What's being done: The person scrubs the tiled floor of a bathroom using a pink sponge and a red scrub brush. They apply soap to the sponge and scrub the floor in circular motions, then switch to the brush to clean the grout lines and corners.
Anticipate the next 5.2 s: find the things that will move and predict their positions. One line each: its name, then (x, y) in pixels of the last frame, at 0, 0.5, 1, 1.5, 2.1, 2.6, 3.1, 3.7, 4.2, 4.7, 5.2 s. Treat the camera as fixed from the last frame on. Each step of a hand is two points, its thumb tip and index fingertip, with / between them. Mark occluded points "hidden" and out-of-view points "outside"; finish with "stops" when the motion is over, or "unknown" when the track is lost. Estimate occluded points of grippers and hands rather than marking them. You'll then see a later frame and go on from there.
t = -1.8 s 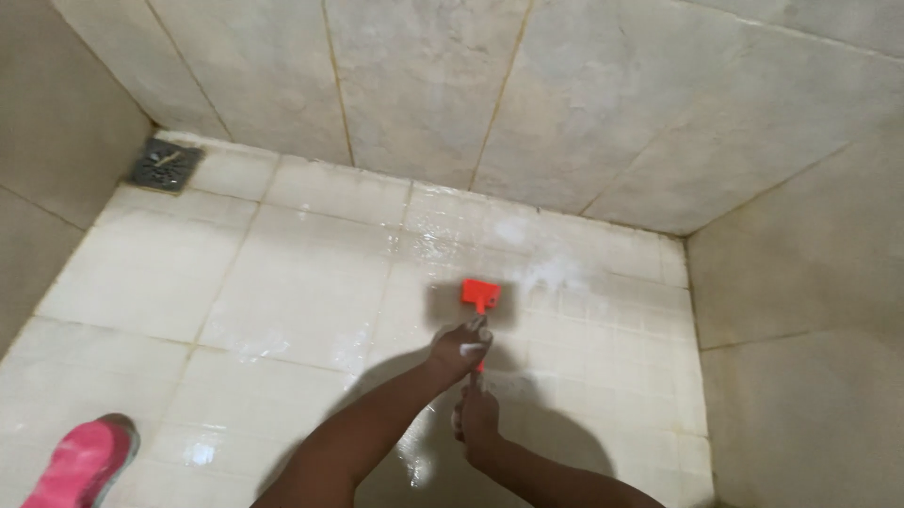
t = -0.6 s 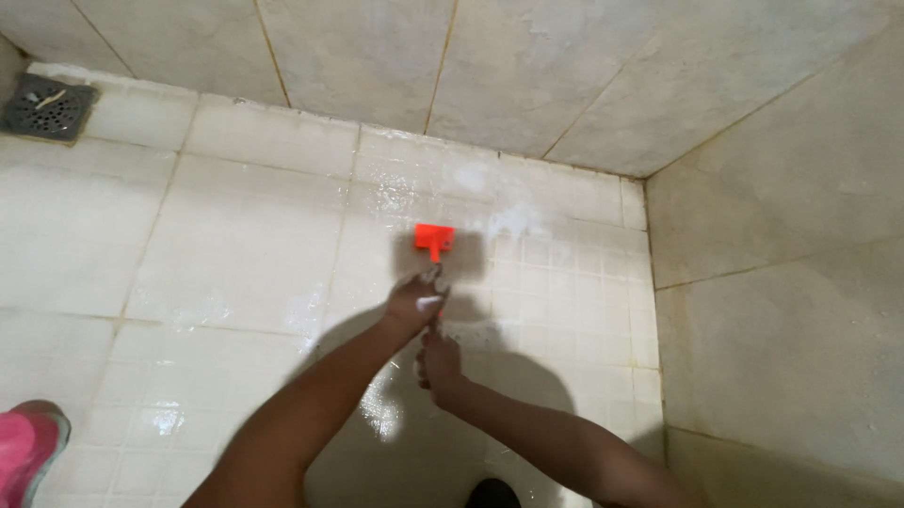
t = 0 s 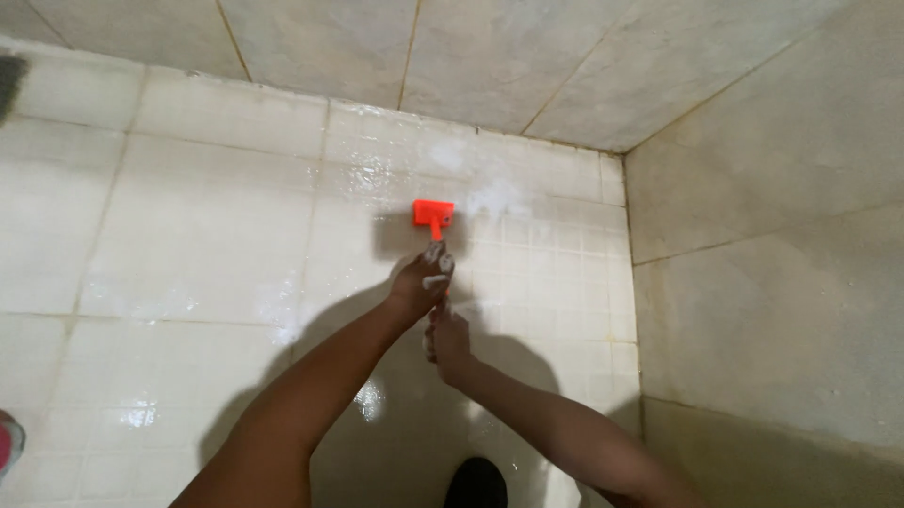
red scrub brush: (435, 224) (404, 220) (453, 229) (456, 196) (438, 245) (439, 200) (430, 206) (414, 234) (419, 197) (456, 253) (473, 248)
left hand: (442, 282)/(446, 264) (412, 285)/(419, 267) (454, 299)/(463, 283) (454, 261)/(460, 242) (436, 318)/(446, 300) (442, 275)/(446, 260) (439, 273)/(441, 247) (420, 299)/(424, 285) (432, 270)/(434, 248) (459, 322)/(460, 309) (468, 311)/(470, 302)
right hand: (444, 295)/(433, 322) (414, 295)/(403, 316) (453, 309)/(440, 330) (453, 270)/(442, 292) (437, 326)/(427, 352) (439, 284)/(428, 304) (429, 293)/(423, 316) (425, 314)/(416, 339) (432, 283)/(420, 307) (451, 336)/(438, 364) (463, 325)/(449, 350)

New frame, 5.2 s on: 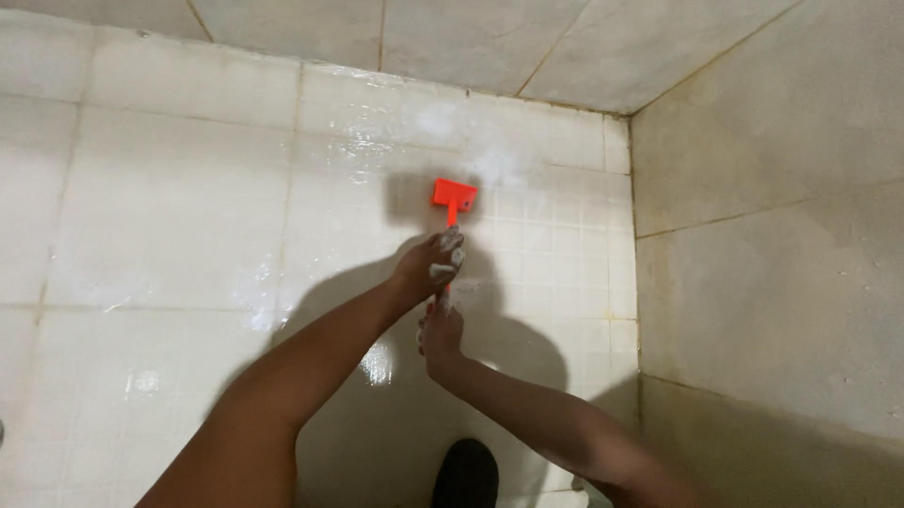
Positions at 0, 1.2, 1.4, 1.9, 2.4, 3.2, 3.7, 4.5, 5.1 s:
red scrub brush: (453, 207) (443, 180) (433, 187) (470, 186) (482, 143) (389, 190) (366, 159) (343, 173) (317, 149)
left hand: (451, 274)/(454, 264) (438, 246)/(446, 228) (430, 252)/(438, 233) (460, 240)/(472, 225) (468, 202)/(478, 192) (393, 262)/(397, 243) (385, 229)/(387, 207) (377, 241)/(375, 229) (358, 204)/(365, 199)
right hand: (444, 288)/(429, 314) (439, 253)/(421, 283) (432, 260)/(416, 286) (457, 258)/(437, 278) (468, 212)/(442, 230) (394, 271)/(379, 298) (386, 232)/(380, 262) (380, 244)/(377, 277) (352, 218)/(355, 245)

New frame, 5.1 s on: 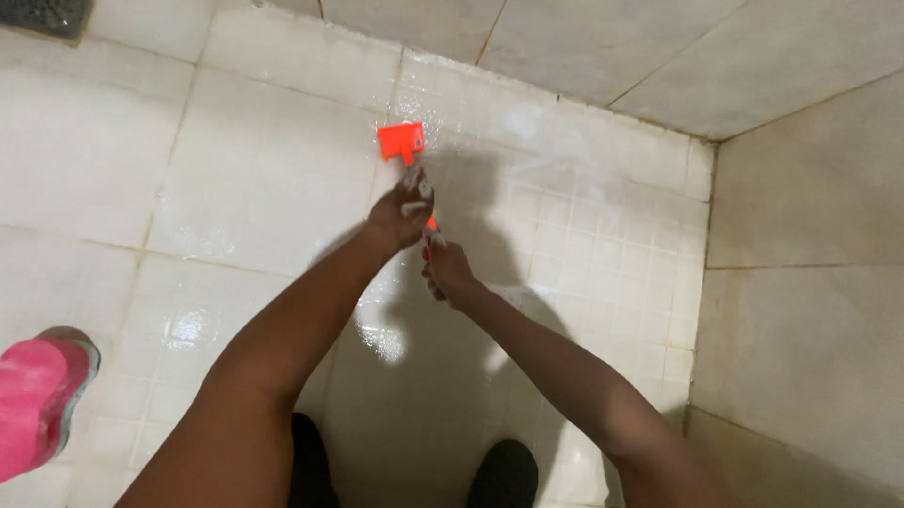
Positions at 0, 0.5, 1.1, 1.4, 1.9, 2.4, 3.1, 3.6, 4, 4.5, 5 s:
red scrub brush: (407, 154) (406, 132) (418, 207) (412, 178) (412, 148) (413, 215) (410, 154) (418, 173) (432, 208) (442, 155) (435, 171)
left hand: (434, 213)/(440, 208) (427, 204)/(428, 189) (443, 269)/(435, 269) (439, 241)/(430, 239) (435, 218)/(435, 206) (446, 275)/(440, 268) (432, 217)/(429, 206) (436, 233)/(431, 227) (445, 264)/(443, 263) (451, 214)/(452, 198) (446, 234)/(452, 211)
right hand: (431, 228)/(429, 256) (429, 216)/(422, 239) (443, 286)/(436, 315) (437, 260)/(432, 285) (436, 234)/(432, 264) (448, 294)/(446, 321) (438, 241)/(435, 268) (439, 256)/(437, 285) (443, 294)/(440, 322) (447, 249)/(440, 277) (441, 266)/(436, 296)

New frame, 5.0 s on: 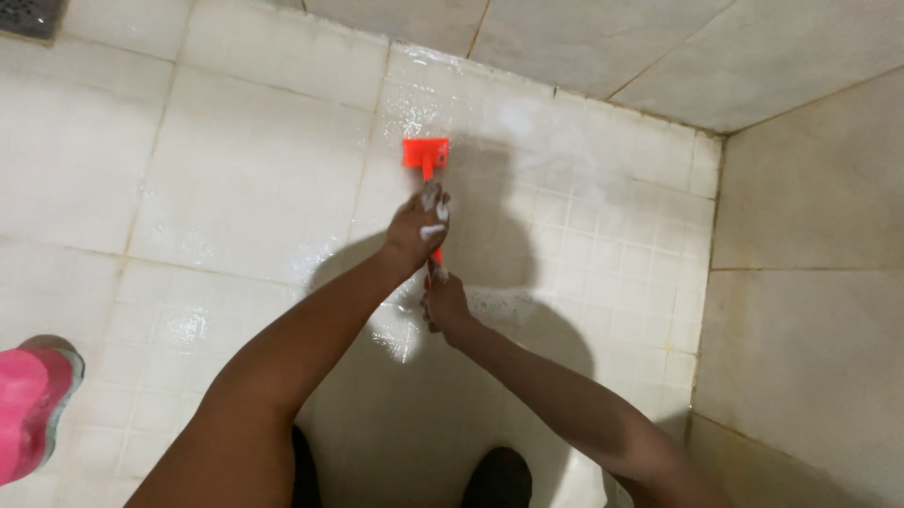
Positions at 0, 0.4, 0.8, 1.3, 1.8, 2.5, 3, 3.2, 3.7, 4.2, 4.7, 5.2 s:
red scrub brush: (427, 165) (441, 216) (448, 177) (451, 156) (428, 195) (404, 179) (394, 202) (390, 188) (393, 227) (389, 202) (424, 261) (463, 285)
left hand: (439, 228)/(445, 205) (450, 276)/(450, 269) (456, 250)/(454, 240) (456, 235)/(448, 236) (446, 273)/(445, 271) (442, 256)/(435, 244) (436, 279)/(428, 263) (430, 265)/(424, 251) (429, 307)/(424, 285) (422, 268)/(419, 261) (441, 325)/(437, 323) (470, 343)/(467, 344)
right hand: (434, 259)/(429, 288) (443, 309)/(437, 331) (451, 270)/(439, 287) (453, 253)/(443, 270) (443, 279)/(440, 307) (443, 255)/(443, 290) (436, 272)/(440, 309) (433, 263)/(433, 299) (428, 298)/(433, 338) (421, 283)/(421, 314) (433, 349)/(428, 382) (451, 372)/(434, 404)

